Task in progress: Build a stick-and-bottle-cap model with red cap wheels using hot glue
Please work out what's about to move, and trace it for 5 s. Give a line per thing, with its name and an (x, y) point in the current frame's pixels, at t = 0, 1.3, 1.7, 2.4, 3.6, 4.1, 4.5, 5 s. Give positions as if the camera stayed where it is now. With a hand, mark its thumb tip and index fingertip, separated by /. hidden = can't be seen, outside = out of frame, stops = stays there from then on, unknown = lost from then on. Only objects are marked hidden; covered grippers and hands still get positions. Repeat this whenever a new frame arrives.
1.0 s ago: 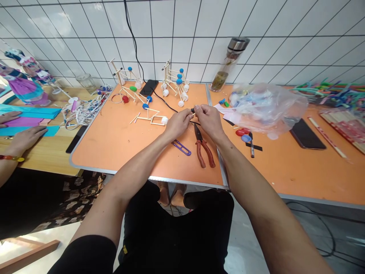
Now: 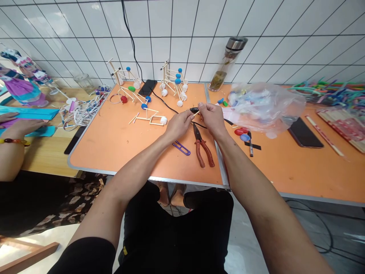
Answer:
short wooden stick: (196, 114) hidden (189, 110) (190, 109) (189, 119) hidden hidden hidden
red bottle cap: (239, 132) (239, 132) (239, 132) (239, 130) (218, 115) (194, 109) stops
red bottle cap: (245, 130) (245, 130) (245, 129) (245, 128) (222, 115) (198, 109) (198, 109) (202, 108)
left hand: (192, 115)/(193, 120) (191, 115)/(192, 119) (189, 113)/(192, 111) (188, 114)/(192, 110) (191, 117)/(192, 111) (194, 103)/(192, 113) (196, 109)/(193, 114) (199, 109)/(196, 112)
right hand: (197, 100)/(205, 115) (190, 102)/(198, 118) (230, 117)/(234, 121) (241, 131)/(240, 127) (218, 120)/(214, 114) (193, 114)/(192, 108) (194, 114)/(196, 106) (195, 113)/(197, 105)

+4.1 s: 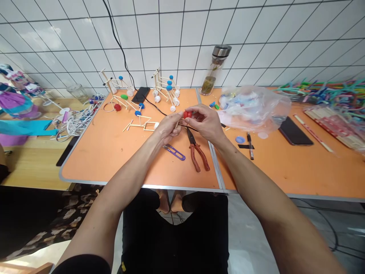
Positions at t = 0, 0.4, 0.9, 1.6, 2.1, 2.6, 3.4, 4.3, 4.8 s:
left hand: (186, 109)/(184, 118) (188, 114)/(185, 119) (190, 115)/(188, 117) (189, 116)/(188, 111) (188, 115)/(185, 111) (189, 117)/(186, 117) (188, 116)/(186, 115) (198, 119)/(190, 119) (198, 125)/(189, 121)

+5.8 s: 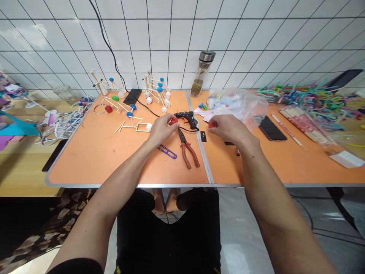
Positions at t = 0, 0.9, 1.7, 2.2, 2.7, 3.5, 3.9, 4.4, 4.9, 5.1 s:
red bottle cap: (172, 121) (173, 121) (173, 121) (173, 121) (173, 120) (178, 113) (176, 116) (177, 114) (180, 116) (180, 118)
red bottle cap: (212, 125) (219, 134) stops
red bottle cap: hidden hidden hidden hidden (244, 103) (192, 115) (182, 115) (183, 114) (185, 117) (184, 119)
clear plastic bag of caps: (236, 105) (236, 105) (238, 107) (237, 106) (243, 108) stops
left hand: (177, 124)/(176, 123) (177, 124)/(176, 122) (176, 125)/(176, 121) (175, 124)/(175, 121) (176, 124)/(176, 121) (186, 119)/(182, 112) (183, 119)/(180, 114) (185, 119)/(182, 113) (190, 122)/(183, 118) (190, 125)/(184, 119)
right hand: (212, 129)/(212, 129) (242, 112)/(237, 114) (229, 109)/(228, 110) (222, 105)/(228, 103) (242, 104)/(242, 101) (195, 113)/(191, 108) (181, 114)/(181, 111) (180, 118)/(180, 111) (183, 121)/(183, 115) (181, 123)/(180, 118)

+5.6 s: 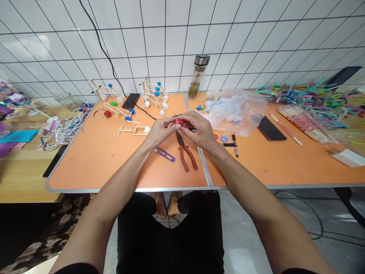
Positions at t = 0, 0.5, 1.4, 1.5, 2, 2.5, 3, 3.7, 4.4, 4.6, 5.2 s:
red bottle cap: (177, 122) (179, 123) (180, 124) (179, 124) (179, 125) (172, 121) (169, 118) (174, 126) (166, 118) (165, 117) (173, 118)
red bottle cap: (180, 123) (182, 124) (183, 124) (182, 124) (182, 125) hidden hidden (179, 127) (174, 139) stops
left hand: (187, 128)/(182, 126) (185, 131)/(184, 126) (184, 123)/(180, 128) (182, 121)/(179, 130) (184, 123)/(179, 130) (177, 119)/(173, 121) (175, 118)/(171, 120) (179, 126)/(175, 128) (170, 109)/(169, 117) (167, 109)/(170, 112) (175, 112)/(178, 111)
right hand: (178, 126)/(175, 121) (177, 127)/(177, 122) (176, 128)/(177, 122) (176, 128)/(177, 122) (175, 129)/(176, 123) (200, 119)/(196, 115) (191, 129)/(191, 132) (177, 132)/(177, 129) (176, 133)/(175, 132) (174, 132)/(172, 132) (171, 127)/(171, 129)

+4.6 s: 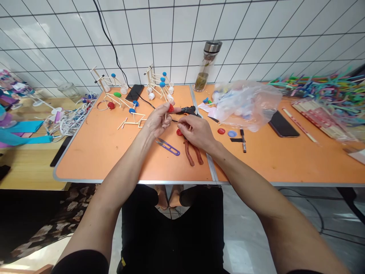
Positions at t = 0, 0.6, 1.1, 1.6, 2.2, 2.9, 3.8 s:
short wooden stick: (176, 121) (176, 117) (176, 117) (176, 117) (173, 127) hidden (177, 138)
red bottle cap: (171, 109) (179, 109) (183, 110) (179, 108) (165, 103) (160, 101) (170, 108)
purple thread snips: (169, 148) (169, 148) (169, 148) (169, 148) (169, 148) (164, 148) (195, 109)
left hand: (174, 100)/(176, 103) (182, 103)/(184, 103) (188, 109)/(190, 106) (181, 102)/(182, 102) (162, 88)/(168, 101) (156, 86)/(162, 97) (170, 97)/(173, 105)
right hand: (180, 125)/(177, 125) (176, 119)/(176, 122) (175, 119)/(181, 123) (174, 117)/(179, 121) (175, 128)/(173, 130) (165, 149)/(170, 147) (190, 112)/(190, 110)

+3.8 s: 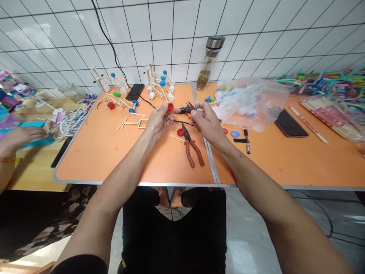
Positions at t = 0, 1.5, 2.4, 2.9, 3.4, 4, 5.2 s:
red bottle cap: (170, 108) (177, 113) (177, 113) (177, 112) (177, 113) (178, 114) (181, 113)
purple thread snips: (194, 109) (185, 116) (185, 115) (185, 116) (184, 116) (184, 116) (187, 119)
left hand: (170, 96)/(173, 105) (175, 106)/(178, 111) (173, 110)/(177, 112) (173, 112)/(177, 112) (174, 112)/(177, 112) (173, 110)/(177, 113) (180, 112)/(184, 115)
right hand: (190, 112)/(190, 110) (186, 119)/(183, 116) (187, 120)/(184, 119) (187, 120)/(184, 119) (186, 120)/(184, 117) (187, 120)/(184, 120) (184, 120)/(183, 119)

